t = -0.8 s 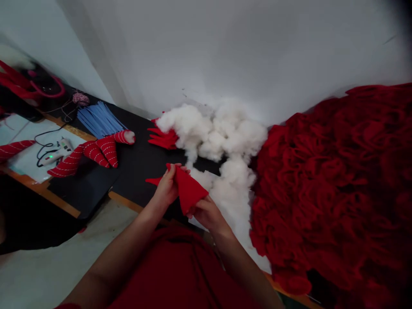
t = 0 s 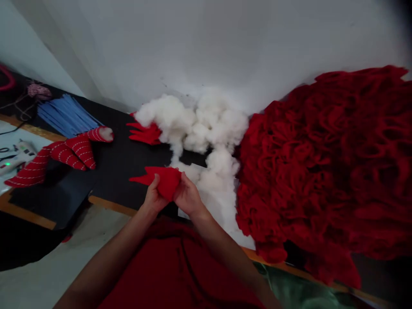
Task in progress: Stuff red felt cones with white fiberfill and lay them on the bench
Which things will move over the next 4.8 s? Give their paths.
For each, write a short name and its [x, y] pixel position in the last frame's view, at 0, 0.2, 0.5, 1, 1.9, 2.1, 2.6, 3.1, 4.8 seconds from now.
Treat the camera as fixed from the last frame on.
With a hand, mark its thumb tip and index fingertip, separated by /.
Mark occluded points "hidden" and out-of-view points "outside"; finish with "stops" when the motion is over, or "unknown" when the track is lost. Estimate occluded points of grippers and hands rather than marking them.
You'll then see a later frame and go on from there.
red felt cone: [167, 182] [156, 179] [152, 174] [179, 173] [173, 168] [170, 166] [173, 165] [172, 173] [173, 171]
white fiberfill tuft: [189, 173] [189, 173] [189, 173] [189, 170] [193, 166] [206, 166] [167, 172] [175, 174] hidden
left hand: [161, 172]/[172, 170] [152, 168]/[161, 169] [142, 164]/[149, 164] [180, 170]/[181, 160] [164, 159]/[176, 155] [158, 155]/[171, 152] [169, 164]/[171, 163] [179, 185]/[172, 181] [165, 156]/[174, 156]
right hand: [180, 171]/[176, 170] [173, 184]/[167, 182] [181, 181]/[176, 171] [188, 171]/[184, 169] [199, 168]/[202, 162] [204, 171]/[206, 165] [179, 172]/[182, 166] [183, 176]/[184, 170] [170, 173]/[169, 162]

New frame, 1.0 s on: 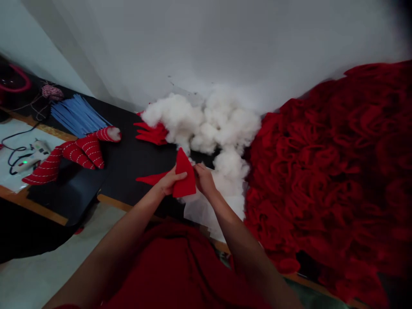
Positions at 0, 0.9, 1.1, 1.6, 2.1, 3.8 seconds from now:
red felt cone: [184, 176] [178, 170] [175, 168] [178, 168] [177, 176] [178, 174]
white fiberfill tuft: [195, 176] [200, 175] [215, 177] [172, 183] [180, 184] hidden
left hand: [185, 174]/[187, 163] [169, 161]/[181, 157] [162, 158]/[176, 154] [174, 167]/[176, 166] [184, 189]/[177, 184] [170, 159]/[179, 159]
right hand: [194, 173]/[189, 171] [205, 171]/[208, 165] [211, 175]/[213, 169] [184, 176]/[187, 170] [188, 181]/[190, 173] [175, 176]/[174, 165]

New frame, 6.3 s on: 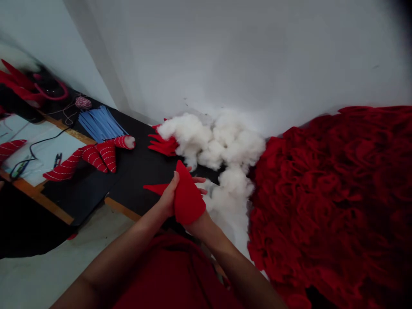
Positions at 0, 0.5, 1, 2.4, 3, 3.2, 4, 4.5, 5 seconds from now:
red felt cone: [187, 197] [184, 189] [187, 191] [193, 189] [193, 188] [189, 187] [187, 185] [195, 192] [191, 190]
left hand: [179, 171]/[195, 170] [176, 169]/[187, 171] [176, 171]/[186, 169] [182, 173]/[193, 174] [187, 173]/[189, 170] [188, 175]/[189, 172] [184, 174]/[189, 170] [188, 176]/[191, 177] [187, 177]/[191, 177]

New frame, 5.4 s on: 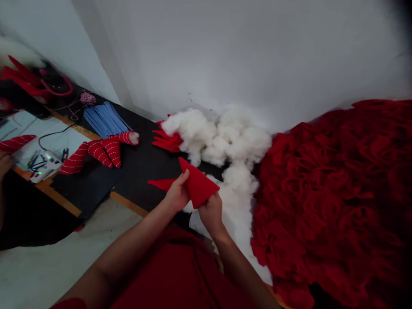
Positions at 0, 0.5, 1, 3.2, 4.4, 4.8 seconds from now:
left hand: [191, 171]/[196, 171] [190, 169]/[196, 171] [184, 167]/[193, 169] [196, 178]/[201, 175] [186, 167]/[195, 168] [185, 167]/[191, 169]
right hand: [200, 195]/[196, 183] [193, 199]/[189, 180] [191, 197]/[187, 177] unknown

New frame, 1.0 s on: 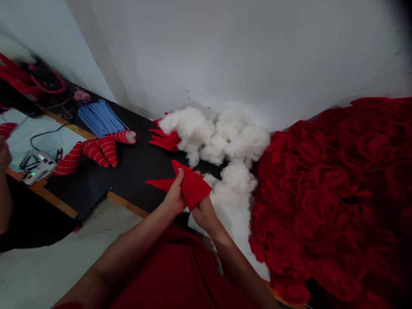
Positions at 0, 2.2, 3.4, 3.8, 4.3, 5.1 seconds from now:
red felt cone: [192, 186] [197, 189] [195, 188] [193, 189] [189, 183] [169, 177]
left hand: [182, 167]/[191, 169] [194, 178]/[200, 175] [184, 167]/[193, 168] [183, 167]/[189, 168] [178, 167]/[188, 170] [158, 162]/[169, 162]

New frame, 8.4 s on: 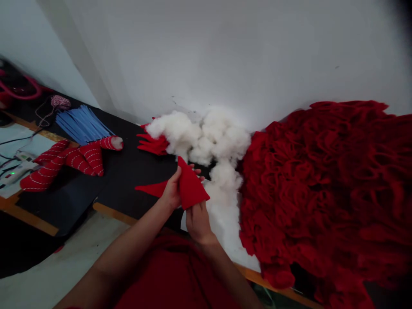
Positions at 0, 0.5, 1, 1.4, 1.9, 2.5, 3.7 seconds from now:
red felt cone: [191, 186] [200, 196] [196, 200] [174, 202] [165, 188] [177, 170] [193, 178]
white fiberfill tuft: hidden hidden [195, 178] [195, 178] [187, 168] [213, 174] [194, 184]
left hand: [183, 167]/[194, 167] [200, 185]/[202, 179] [188, 184]/[195, 188] [166, 186]/[172, 188] [165, 171]/[174, 171] [175, 154]/[179, 161] [186, 181]/[188, 177]
right hand: [188, 204]/[188, 186] [193, 209]/[193, 191] [195, 213]/[189, 197] [198, 202]/[189, 195] [196, 172]/[193, 165] [215, 183]/[218, 175] [199, 183]/[200, 177]

